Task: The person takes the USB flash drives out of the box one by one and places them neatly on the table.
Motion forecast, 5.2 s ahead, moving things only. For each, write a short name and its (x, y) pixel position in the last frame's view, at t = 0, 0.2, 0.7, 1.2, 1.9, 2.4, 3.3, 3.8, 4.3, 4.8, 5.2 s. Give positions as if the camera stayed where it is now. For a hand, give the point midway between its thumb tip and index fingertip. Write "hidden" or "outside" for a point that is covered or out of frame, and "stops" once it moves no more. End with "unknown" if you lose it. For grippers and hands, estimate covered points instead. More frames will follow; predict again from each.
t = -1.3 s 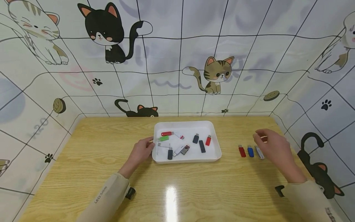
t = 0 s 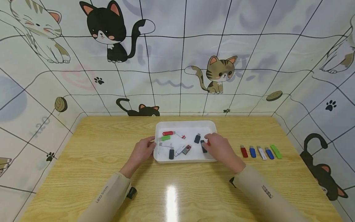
long black USB flash drive: (203, 146) (202, 144) (202, 143) (201, 143) (205, 139) (216, 137) (238, 142) (236, 145) (234, 146) (234, 147) hidden
right hand: (207, 143) (205, 146) (205, 147) (205, 147) (208, 142) (218, 139) (241, 142) (239, 147) (238, 150) (238, 150) (234, 142)

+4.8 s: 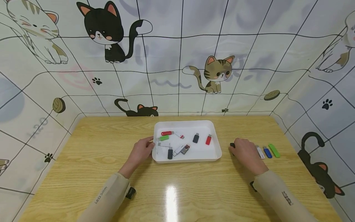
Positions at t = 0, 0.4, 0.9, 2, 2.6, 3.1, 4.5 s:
short black USB flash drive: (196, 138) (196, 138) (196, 138) (194, 137) (196, 134) (207, 128) (238, 148)
right hand: (236, 149) (232, 142) (213, 137) (197, 139) (200, 138) (207, 131) (239, 151)

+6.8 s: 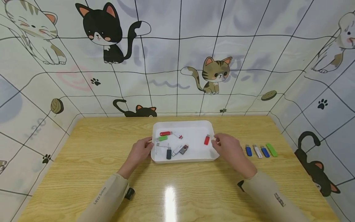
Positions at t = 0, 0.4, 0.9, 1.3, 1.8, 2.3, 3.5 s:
bright red USB flash drive: (207, 140) hidden hidden hidden hidden hidden (220, 138)
right hand: (216, 141) (207, 143) (204, 143) (202, 142) (203, 143) (205, 142) (219, 139)

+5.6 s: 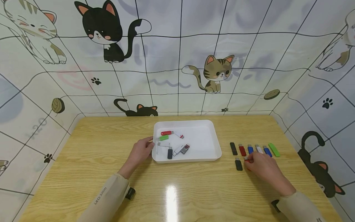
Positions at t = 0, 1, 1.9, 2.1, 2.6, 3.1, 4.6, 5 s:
gray and dark red USB flash drive: (185, 149) (185, 149) (185, 149) (185, 150) (187, 149) (188, 150) (196, 142) (203, 141)
right hand: (250, 164) (222, 150) (193, 150) (191, 150) (191, 148) (192, 150) (196, 145) (203, 144)

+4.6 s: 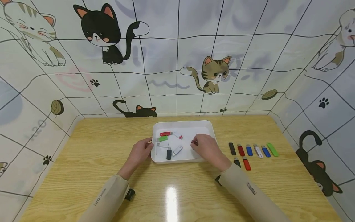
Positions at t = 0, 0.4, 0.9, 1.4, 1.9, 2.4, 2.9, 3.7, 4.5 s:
gray and dark red USB flash drive: (195, 142) (202, 142) (214, 142) (234, 145) (252, 151) (255, 158) (254, 160) (254, 160) hidden
right hand: (195, 145) (201, 145) (214, 144) (234, 146) (251, 153) (255, 161) (255, 163) (254, 164) (231, 148)

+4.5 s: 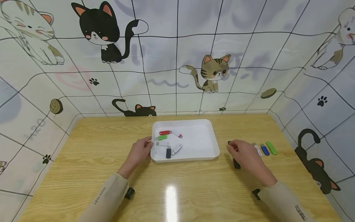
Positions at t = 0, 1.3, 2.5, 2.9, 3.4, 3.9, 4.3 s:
dark gray USB flash drive: (168, 153) (168, 153) (168, 150) (169, 150) (162, 144) (144, 142) (133, 148)
left hand: (155, 140) (168, 144) (171, 153) (171, 153) (166, 145) (148, 144) (137, 150)
right hand: (230, 147) (218, 145) stops

